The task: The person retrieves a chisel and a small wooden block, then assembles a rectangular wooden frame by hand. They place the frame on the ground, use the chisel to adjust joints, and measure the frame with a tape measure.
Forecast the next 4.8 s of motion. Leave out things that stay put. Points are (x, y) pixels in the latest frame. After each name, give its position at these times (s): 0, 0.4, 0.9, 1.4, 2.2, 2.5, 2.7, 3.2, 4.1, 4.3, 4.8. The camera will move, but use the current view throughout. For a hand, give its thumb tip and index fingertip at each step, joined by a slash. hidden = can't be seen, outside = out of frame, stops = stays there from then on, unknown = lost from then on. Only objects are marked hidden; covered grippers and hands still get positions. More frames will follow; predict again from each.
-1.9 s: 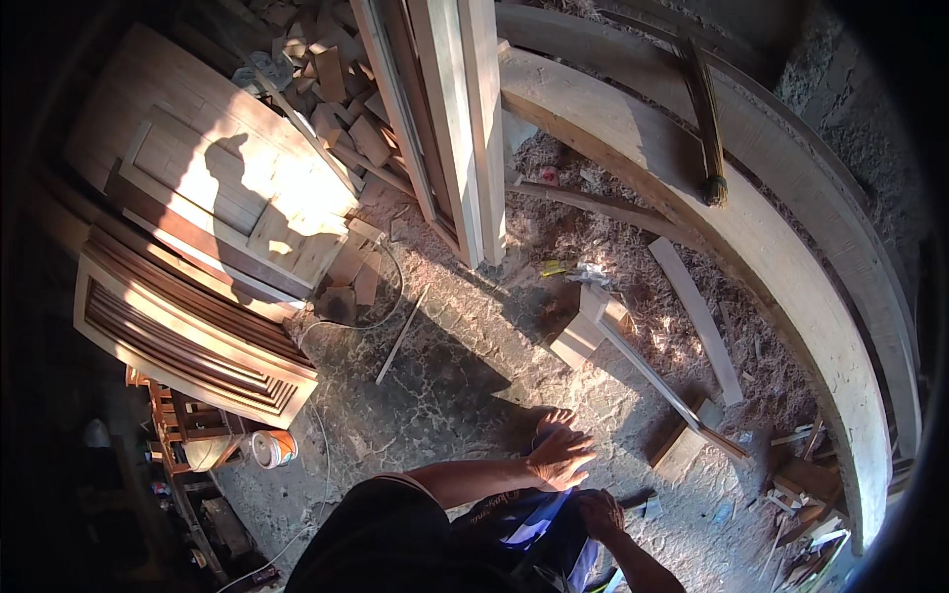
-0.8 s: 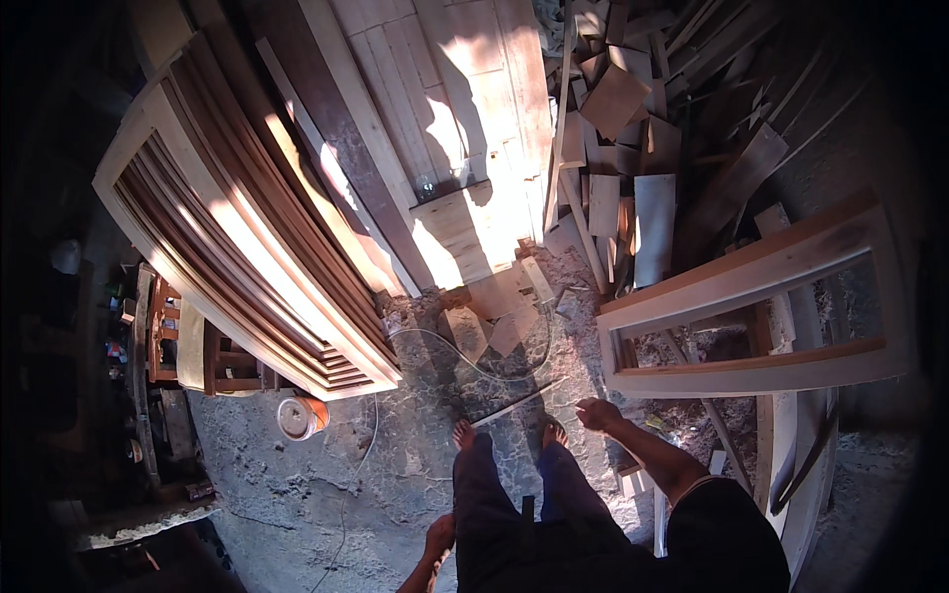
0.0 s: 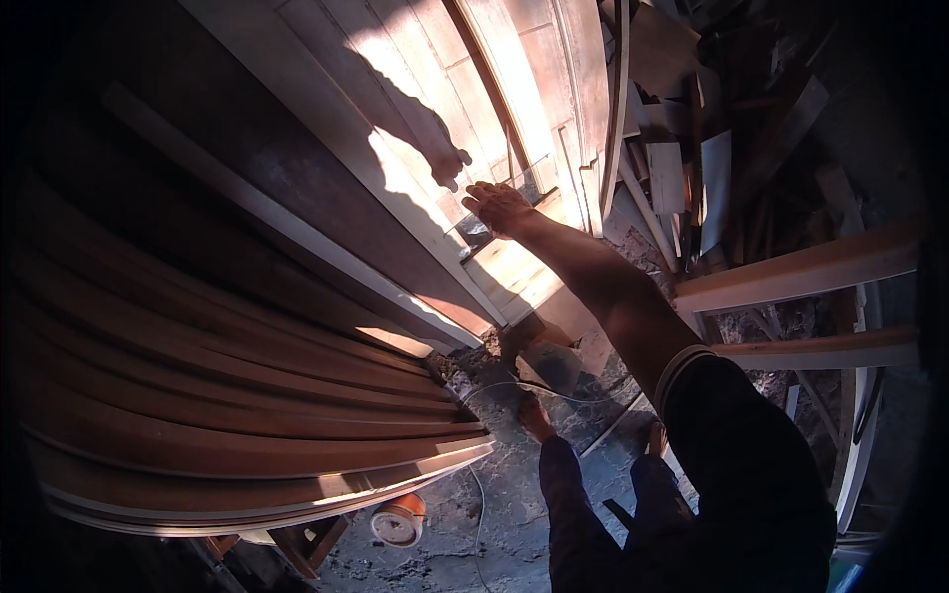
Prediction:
clear glass pane: (494, 216) (499, 220) (508, 228) (527, 210) (808, 355) (733, 400) (771, 447) (791, 508) (788, 518) (795, 512) (804, 488)
left hand: (535, 590)/(538, 581) (522, 586)/(526, 578) (508, 573)/(512, 566) (499, 535)/(492, 523) (619, 368)/(642, 365) (631, 397)/(665, 397) (692, 423)/(696, 432) (735, 508)/(744, 484) (772, 465)/(766, 464) (771, 475)/(765, 472) (784, 460)/(791, 437)
right hand: (491, 215)/(474, 206) (497, 221)/(487, 217) (515, 225)/(509, 234) (520, 167)/(507, 177) (851, 336)/(848, 317) (828, 470)/(833, 452) (826, 517)/(833, 506) (807, 569)/(811, 561) (817, 533)/(819, 531) (817, 531)/(817, 532) (812, 510)/(816, 512)

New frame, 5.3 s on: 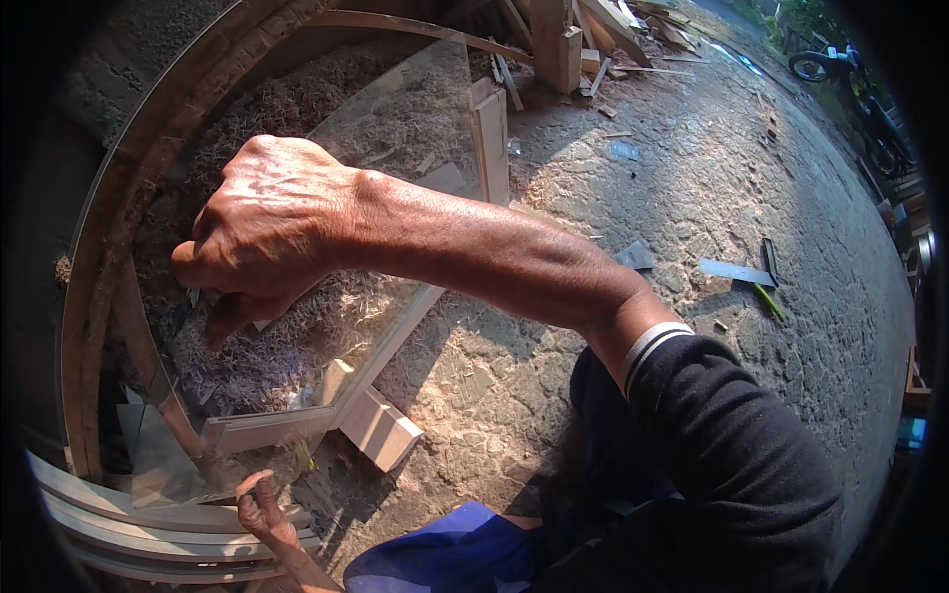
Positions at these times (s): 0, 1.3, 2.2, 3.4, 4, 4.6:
clear glass pane: (319, 282) (309, 343) (289, 344) (296, 303) (276, 296) (253, 324)
left hand: (260, 481)/(263, 479) (248, 443)/(223, 415) (240, 422)/(224, 409) (227, 422)/(223, 412) (229, 415)/(226, 413) (227, 410)/(228, 408)
right hand: (231, 334)/(233, 257) (266, 262)/(280, 213) (264, 250)/(291, 200) (210, 231)/(167, 210) (200, 217)/(160, 198) (226, 209)/(158, 184)

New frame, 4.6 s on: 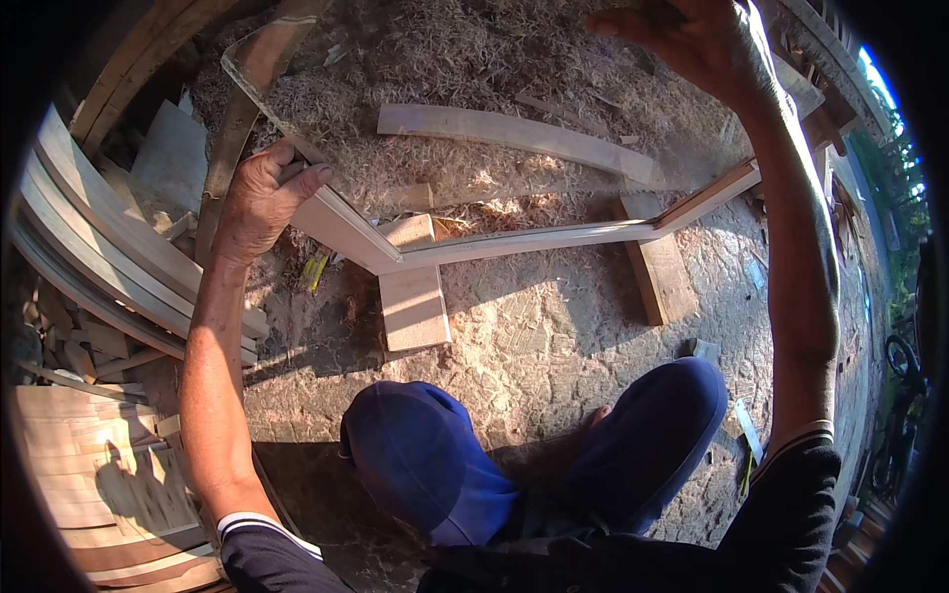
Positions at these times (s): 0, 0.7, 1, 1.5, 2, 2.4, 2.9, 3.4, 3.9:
clear glass pane: (489, 119) (498, 128) (504, 134) (562, 155) (554, 161) (552, 161) (550, 166) (508, 171) (520, 184)
left hand: (328, 171)/(325, 169) (333, 175)/(328, 171) (328, 175)/(322, 171) (308, 176)/(301, 178) (307, 176)/(299, 179) (302, 168)/(298, 169) (302, 173)/(298, 174) (328, 176)/(325, 170) (327, 179)/(323, 171)
right hand: (599, 16)/outside (586, 61)/(646, 49) (575, 76)/(631, 66) (564, 102)/(610, 80) (563, 106)/(613, 87) (571, 101)/(622, 83) (565, 117)/(616, 99) (557, 143)/(601, 122) (552, 165)/(586, 142)

